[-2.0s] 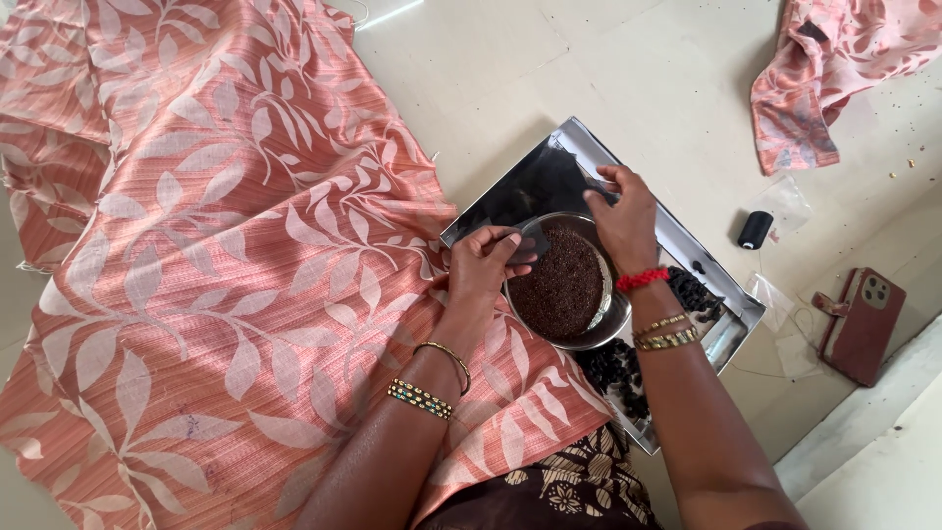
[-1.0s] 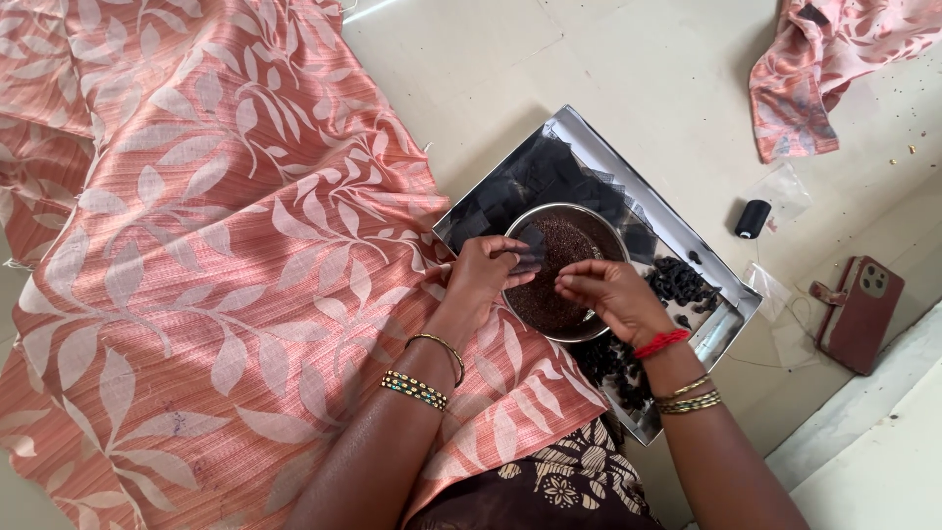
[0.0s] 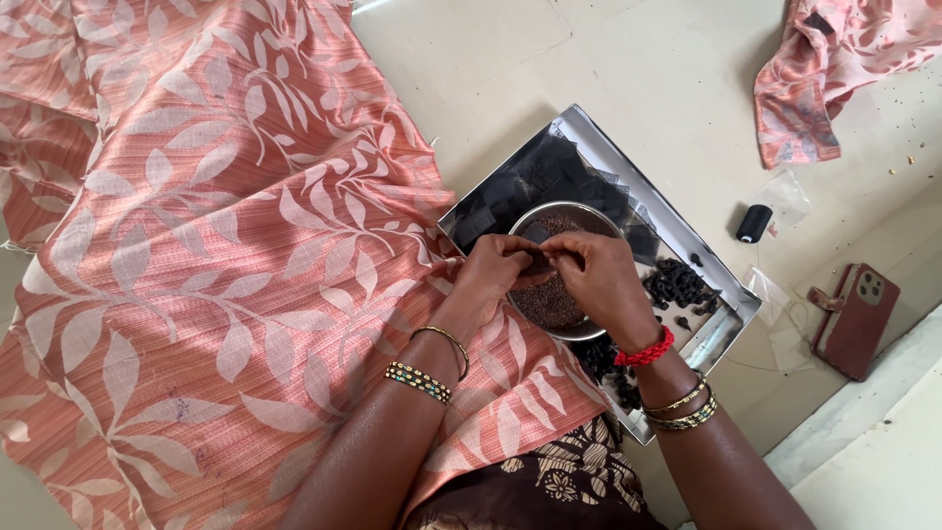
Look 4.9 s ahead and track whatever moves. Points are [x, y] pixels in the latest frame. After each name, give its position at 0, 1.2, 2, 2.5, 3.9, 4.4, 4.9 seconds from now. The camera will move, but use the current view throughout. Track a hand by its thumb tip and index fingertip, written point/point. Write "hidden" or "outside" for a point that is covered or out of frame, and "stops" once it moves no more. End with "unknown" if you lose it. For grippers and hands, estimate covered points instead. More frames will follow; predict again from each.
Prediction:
small black fabric square: [539, 261] [545, 261] [545, 261] [547, 259] [549, 254] [556, 249] [546, 253]
left hand: [531, 257]/[546, 256] [535, 251]/[543, 251] [537, 251]/[545, 249] [538, 250]/[545, 250] [541, 251]/[548, 249] [555, 258]/[553, 241] [541, 258]/[544, 247]
right hand: [559, 253]/[546, 241] [567, 259]/[561, 250] [562, 256]/[561, 249] [571, 256]/[563, 249] [568, 254]/[563, 247] [575, 247]/[570, 240] [556, 259]/[550, 255]

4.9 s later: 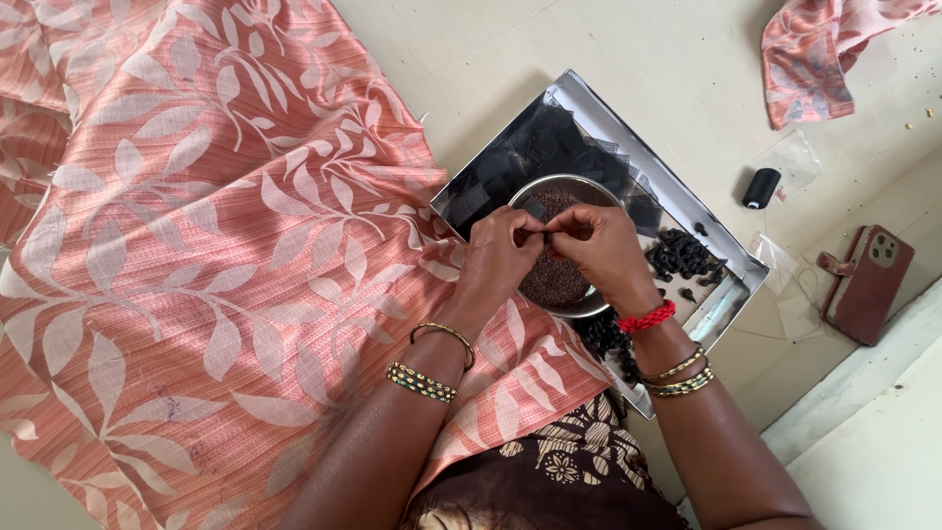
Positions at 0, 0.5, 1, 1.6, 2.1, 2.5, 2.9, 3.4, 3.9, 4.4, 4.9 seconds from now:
small black fabric square: [542, 231] [539, 234] [541, 232] [545, 232] [554, 230] [557, 233] [551, 233] [549, 232] [552, 229] [572, 241] [559, 231]
left hand: [537, 236]/[540, 225] [534, 237]/[531, 230] [533, 229]/[535, 217] [542, 225]/[540, 224] [547, 226]/[551, 222] [551, 233]/[556, 229] [550, 233]/[551, 233] [539, 227]/[543, 230] [544, 225]/[548, 231] [566, 247]/[566, 244] [551, 226]/[558, 233]
right hand: [553, 237]/[546, 233] [544, 247]/[534, 237] [549, 235]/[542, 228] [547, 238]/[539, 226] [562, 229]/[556, 225] [562, 232]/[557, 229] [557, 233]/[551, 229] [556, 238]/[549, 231] [559, 237]/[551, 229] [584, 233]/[579, 236] [564, 238]/[560, 230]

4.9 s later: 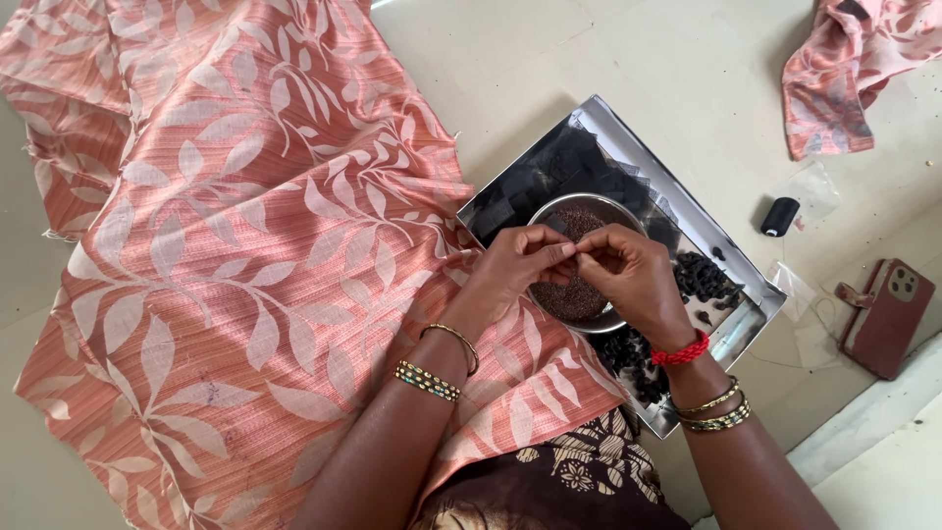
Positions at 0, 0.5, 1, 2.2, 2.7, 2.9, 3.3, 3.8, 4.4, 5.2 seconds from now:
small black fabric square: [575, 252] [580, 263] [568, 259] [573, 267] [570, 265] [570, 271] [574, 270] [713, 278] hidden hidden
small black fabric square: [555, 222] [555, 222] [555, 222] [555, 222] [555, 222] [555, 222] [555, 222] [555, 222] [558, 232] [564, 248]
left hand: [568, 247]/[574, 254] [568, 266]/[578, 252] [564, 255]/[569, 257] [567, 277]/[568, 266] [563, 251]/[565, 273] [569, 271]/[569, 272] [566, 284]/[572, 264] [562, 268]/[557, 250] [552, 289]/[549, 289] [533, 258]/[536, 260]
right hand: [581, 259]/[577, 251] [588, 259]/[579, 261] [575, 264]/[574, 261] [581, 273]/[580, 267] [573, 276]/[573, 269] [574, 278]/[574, 272] [583, 277]/[583, 271] [716, 280]/[716, 275] [615, 240]/[612, 232] [577, 242]/[565, 237]

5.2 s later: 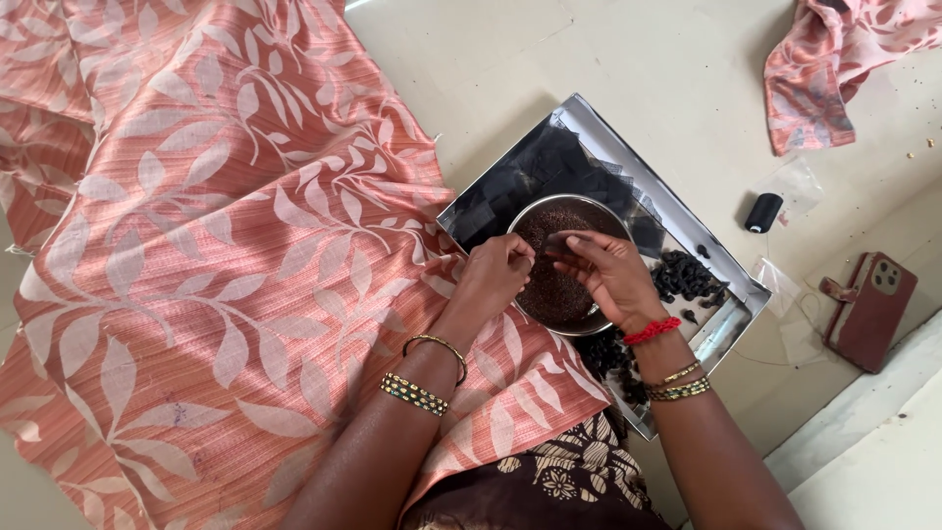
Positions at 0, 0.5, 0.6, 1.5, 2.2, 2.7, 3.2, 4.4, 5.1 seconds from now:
small black fabric square: [558, 246] [546, 253] [549, 252] [552, 261] [534, 264] [540, 270] [554, 269] [566, 268] [562, 272]
left hand: [527, 257]/[530, 259] [539, 240]/[545, 245] [532, 239]/[540, 238] [547, 251]/[546, 249] [525, 251]/[534, 246] [527, 257]/[539, 252] [545, 260]/[554, 256] [554, 259]/[564, 257] [557, 262]/[569, 261]
right hand: [571, 241]/[559, 236] [566, 254]/[555, 245] [570, 253]/[557, 245] [571, 253]/[571, 244] [560, 300]/[550, 282] [571, 293]/[566, 284] [602, 268]/[594, 261] [585, 267]/[581, 256] [572, 265]/[570, 258]

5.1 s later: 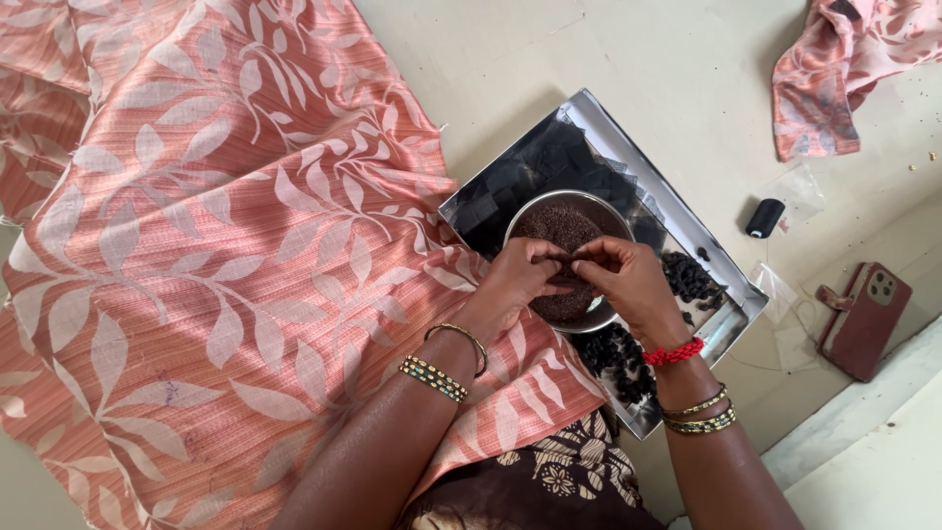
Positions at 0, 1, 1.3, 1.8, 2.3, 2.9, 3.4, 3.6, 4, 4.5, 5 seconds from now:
small black fabric square: [565, 272] [566, 269] [569, 267] [564, 271] [568, 263] [571, 263] [571, 263] [572, 261] [565, 261] [581, 256] [571, 257]
right hand: [575, 265]/[573, 258] [582, 268]/[579, 261] [591, 267]/[585, 257] [579, 267]/[578, 260] [589, 260]/[584, 251] [593, 256]/[585, 253] [592, 256]/[581, 252] [593, 257]/[580, 252] [576, 269]/[573, 254] [598, 253]/[591, 248] [579, 260]/[575, 253]

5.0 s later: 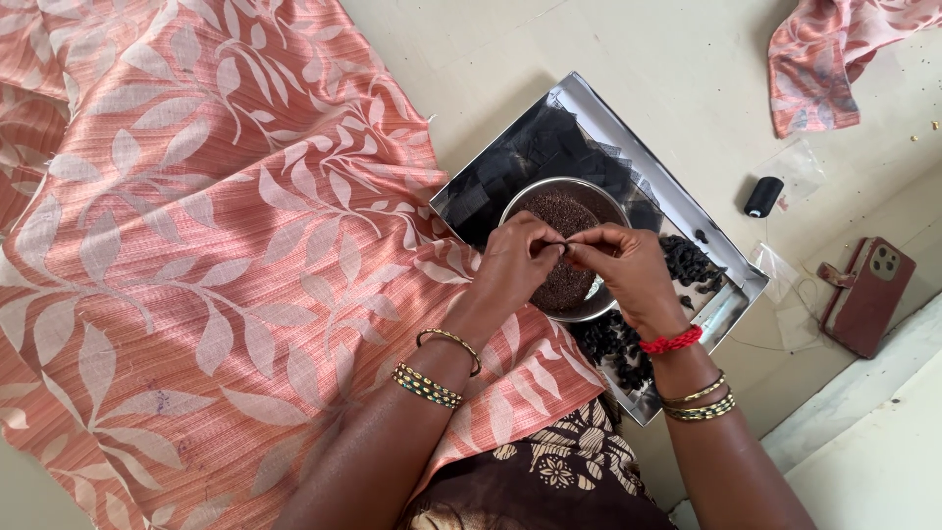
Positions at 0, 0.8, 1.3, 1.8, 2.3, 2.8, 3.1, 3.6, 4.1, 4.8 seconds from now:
right hand: [574, 249]/[570, 242] [556, 255]/[548, 239] [562, 249]/[555, 244] [567, 252]/[558, 241] [573, 259]/[564, 246] [571, 262]/[571, 254] [584, 249]/[579, 249] [577, 254]/[573, 250] [587, 246]/[583, 242] [579, 250]/[578, 245]

